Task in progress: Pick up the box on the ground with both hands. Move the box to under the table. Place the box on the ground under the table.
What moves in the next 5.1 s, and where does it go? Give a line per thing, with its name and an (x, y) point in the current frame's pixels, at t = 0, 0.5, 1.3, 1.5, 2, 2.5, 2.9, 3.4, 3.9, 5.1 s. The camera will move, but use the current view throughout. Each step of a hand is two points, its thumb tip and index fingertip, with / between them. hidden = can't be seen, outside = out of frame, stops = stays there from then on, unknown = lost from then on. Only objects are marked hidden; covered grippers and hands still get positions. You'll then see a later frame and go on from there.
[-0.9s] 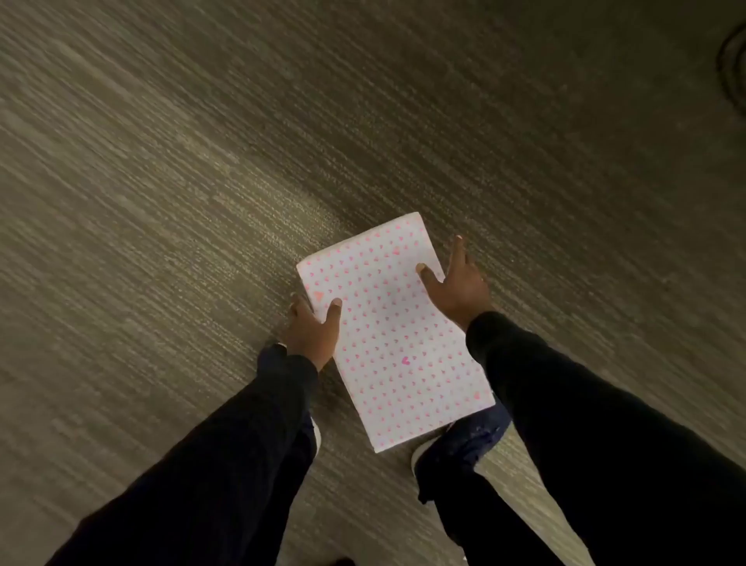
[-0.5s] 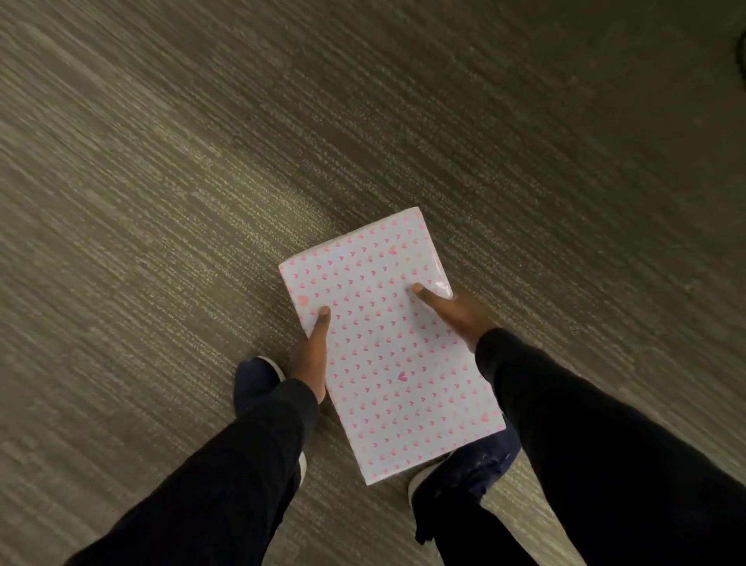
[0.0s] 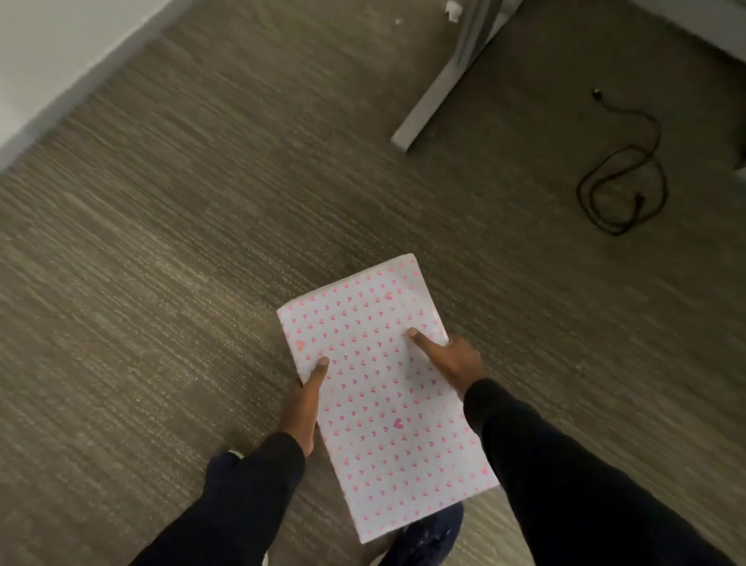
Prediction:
white box with pink heart pattern: (388, 397) (511, 249) (492, 149) (502, 144) (508, 123) (510, 118) (518, 101) (515, 96) (499, 82) (502, 69)
left hand: (331, 360)/(335, 365) (421, 213)/(411, 244) (466, 119)/(449, 139) (482, 118)/(462, 134) (496, 119)/(454, 107) (490, 186)/(491, 129) (501, 168)/(515, 117) (484, 154)/(504, 122) (453, 127)/(476, 101) (447, 156)/(454, 107)
right hand: (416, 320)/(440, 333) (543, 169)/(542, 212) (523, 106)/(536, 132) (532, 104)/(546, 126) (532, 101)/(553, 111) (529, 110)/(558, 97) (533, 109)/(559, 88) (532, 105)/(558, 91) (522, 101)/(550, 97) (494, 119)/(524, 107)

